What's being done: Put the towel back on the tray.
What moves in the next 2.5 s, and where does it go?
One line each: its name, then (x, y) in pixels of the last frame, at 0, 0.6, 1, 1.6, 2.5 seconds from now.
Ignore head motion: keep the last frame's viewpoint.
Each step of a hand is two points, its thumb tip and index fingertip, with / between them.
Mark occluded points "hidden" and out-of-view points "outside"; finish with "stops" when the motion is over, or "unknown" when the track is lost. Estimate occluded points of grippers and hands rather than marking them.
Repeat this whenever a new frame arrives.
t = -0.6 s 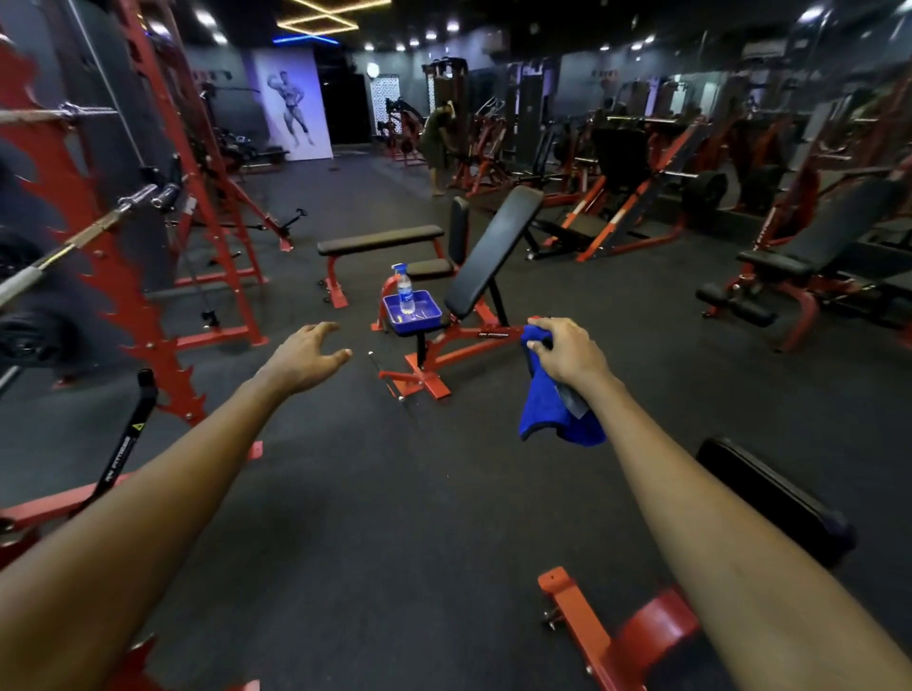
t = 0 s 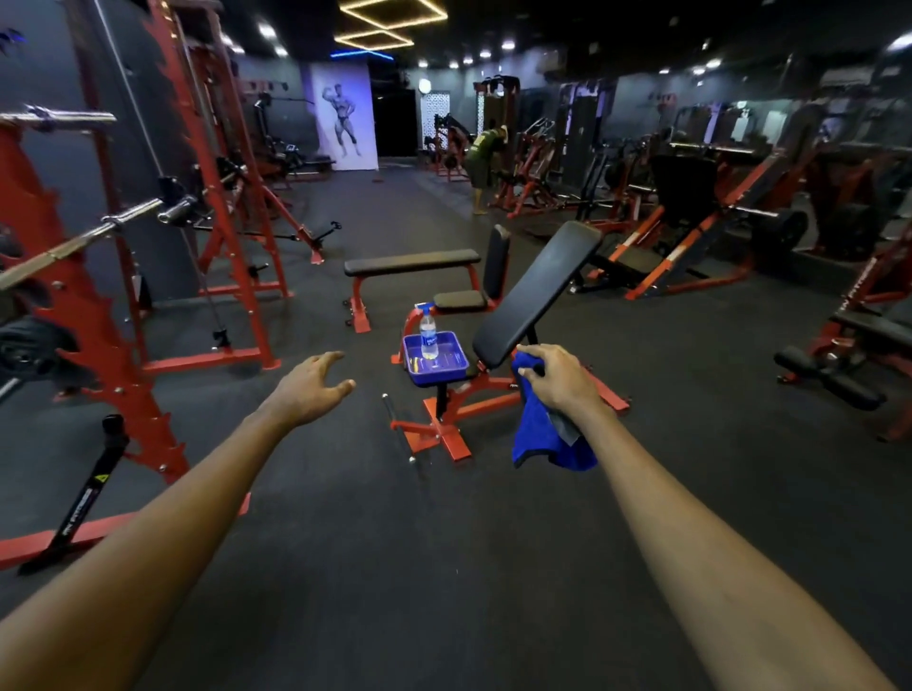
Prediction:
blue towel: (547, 425) (491, 315) (461, 295) (448, 306) (440, 344)
left hand: (355, 384)/(340, 357) (374, 299)/(363, 286) (372, 283)/(363, 275) (396, 289)/(390, 286) (406, 330)/(406, 331)
right hand: (524, 371)/(520, 349) (476, 283)/(472, 272) (451, 271)/(450, 264) (450, 289)/(452, 288) (446, 341)/(452, 343)

